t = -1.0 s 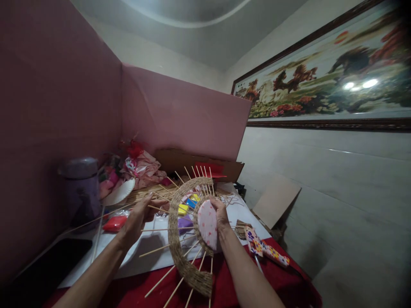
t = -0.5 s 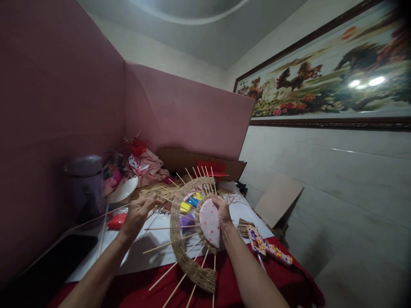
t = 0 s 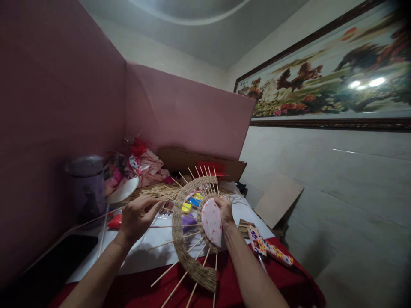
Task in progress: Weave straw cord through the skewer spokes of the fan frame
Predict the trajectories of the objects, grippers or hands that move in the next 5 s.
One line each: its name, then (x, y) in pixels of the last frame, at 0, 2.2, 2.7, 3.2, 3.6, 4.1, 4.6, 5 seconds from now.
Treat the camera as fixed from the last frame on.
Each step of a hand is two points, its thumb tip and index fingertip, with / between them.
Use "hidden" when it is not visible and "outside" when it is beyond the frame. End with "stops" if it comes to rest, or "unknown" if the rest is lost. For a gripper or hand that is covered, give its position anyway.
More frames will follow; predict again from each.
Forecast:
woven fan frame with skewer spokes: (198, 227) (202, 219) (203, 214) (203, 212) (203, 211) stops
loose straw cord: (162, 203) (163, 210) (161, 208) (162, 208) (162, 206) (172, 210) (171, 210) (165, 211)
left hand: (164, 203)/(163, 205) (162, 197)/(169, 213) (163, 196)/(169, 208) (163, 198)/(166, 208) (162, 203)/(162, 207) (171, 213)/(171, 219) (172, 211)/(172, 220) (164, 200)/(172, 217)
right hand: (214, 194)/(217, 200) (222, 191)/(221, 199) (224, 190)/(226, 199) (225, 190)/(226, 198) (225, 189)/(226, 197) (225, 190)/(227, 196) (224, 191)/(227, 199) (223, 193)/(224, 200)

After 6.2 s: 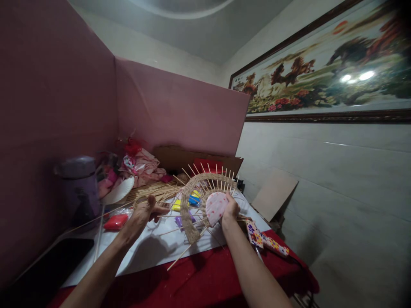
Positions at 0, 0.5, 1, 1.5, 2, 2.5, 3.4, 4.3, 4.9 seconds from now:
woven fan frame with skewer spokes: (205, 199) (207, 195) (208, 193) (209, 193) (212, 192) (214, 191) (218, 190) (219, 187) (230, 182)
loose straw cord: (157, 210) (169, 211) (172, 212) (172, 213) (144, 212) (142, 213) (139, 221) (139, 224) (141, 226)
left hand: (154, 196)/(170, 212) (169, 211)/(172, 216) (172, 217)/(177, 218) (172, 215)/(177, 214) (170, 207)/(178, 223) (176, 216)/(176, 238) (169, 218)/(177, 219) (179, 230)/(189, 224) (185, 224)/(192, 213)
right hand: (226, 191)/(226, 197) (230, 189)/(229, 196) (232, 189)/(231, 196) (233, 189)/(231, 196) (231, 192)/(228, 196) (232, 193)/(228, 196) (239, 192)/(233, 195) (245, 189)/(240, 194) (258, 188)/(252, 193)

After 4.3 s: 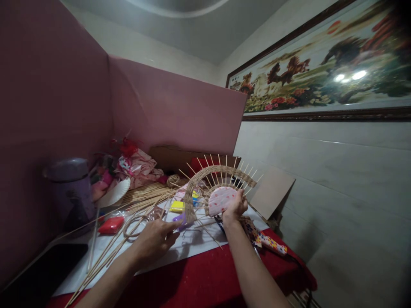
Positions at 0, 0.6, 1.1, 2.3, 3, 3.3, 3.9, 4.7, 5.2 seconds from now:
woven fan frame with skewer spokes: (217, 187) (228, 181) (234, 178) hidden (216, 178) (216, 176) (218, 176) (223, 177) (228, 174)
loose straw cord: (135, 227) (137, 229) (143, 231) (177, 212) (159, 236) (158, 235) (156, 235) (186, 224) (189, 234)
left hand: (177, 232)/(186, 226) (183, 225)/(189, 214) (192, 223)/(194, 213) (183, 200)/(181, 218) (188, 208)/(192, 212) unknown
right hand: (243, 188)/(237, 194) (256, 187)/(249, 193) (266, 188)/(257, 192) unknown

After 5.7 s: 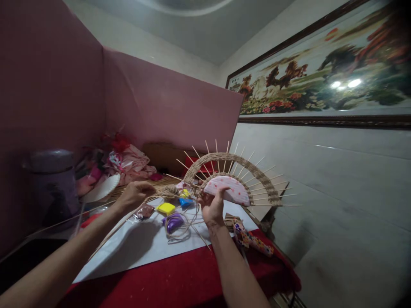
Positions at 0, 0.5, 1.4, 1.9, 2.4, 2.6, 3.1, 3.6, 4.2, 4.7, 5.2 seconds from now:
woven fan frame with skewer spokes: (223, 175) (228, 176) hidden hidden (239, 181) (241, 181) (244, 183) (247, 184) stops
loose straw cord: (177, 224) (180, 228) (146, 234) (118, 239) (99, 243) (72, 253) (53, 259) (52, 258) (54, 257) stops
left hand: (155, 192)/(156, 193) (193, 209)/(198, 197) unknown

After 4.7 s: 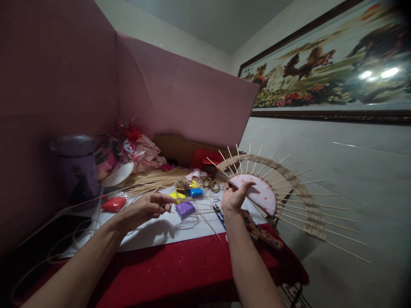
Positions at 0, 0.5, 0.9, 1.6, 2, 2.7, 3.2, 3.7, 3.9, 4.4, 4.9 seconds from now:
woven fan frame with skewer spokes: (260, 176) (260, 177) (262, 177) (264, 177) (267, 178) (262, 173) (255, 174) (275, 184) (277, 184) (278, 186) (265, 177)
loose straw cord: (83, 231) (84, 231) (85, 230) (87, 227) (88, 230) (96, 232) (92, 231) (137, 211) (132, 207) (144, 214) (156, 201)
left hand: (165, 213)/(175, 203) (170, 208)/(161, 213) (163, 202)/(166, 191) (155, 183)/(153, 187) (162, 191)/(159, 196) (193, 212)/(190, 210) (171, 183)/(170, 187) (140, 167)/(137, 166) (157, 173)/(160, 175) (169, 185)/(169, 189) (171, 154)/(169, 151)
right hand: (255, 181)/(241, 180) (254, 181)/(242, 180) (256, 181)/(244, 181) (255, 181)/(244, 182) (257, 182)/(245, 183) (253, 178)/(238, 178) (245, 178)/(239, 174) (254, 181)/(256, 181) (253, 182)/(257, 181) (256, 183)/(258, 184) (250, 178)/(247, 175)

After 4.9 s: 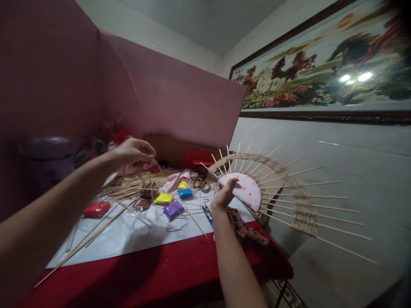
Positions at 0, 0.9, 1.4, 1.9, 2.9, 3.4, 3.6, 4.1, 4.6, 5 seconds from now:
woven fan frame with skewer spokes: (250, 176) (226, 169) (246, 175) (246, 175) (247, 178) (247, 176) (244, 176) (227, 170) (217, 168) (211, 168)
loose straw cord: (138, 205) (171, 218) (171, 218) (167, 218) (158, 220) (158, 220) (158, 220) (157, 217) (137, 213) (153, 217)
ball of straw twine: (148, 188) (148, 188) (148, 188) (151, 179) (156, 165) (172, 165) (175, 165) (175, 165) hidden hidden
left hand: (155, 156)/(154, 153) (199, 180)/(196, 180) (145, 170)/(142, 175) unknown
right hand: (236, 178)/(234, 175) (220, 174)/(202, 176) (235, 179)/(223, 176) (235, 180)/(228, 177) (232, 180)/(230, 180) (229, 180)/(223, 180) (229, 180)/(221, 179) (223, 177)/(209, 178) (216, 177)/(205, 175) (207, 180)/(197, 179)

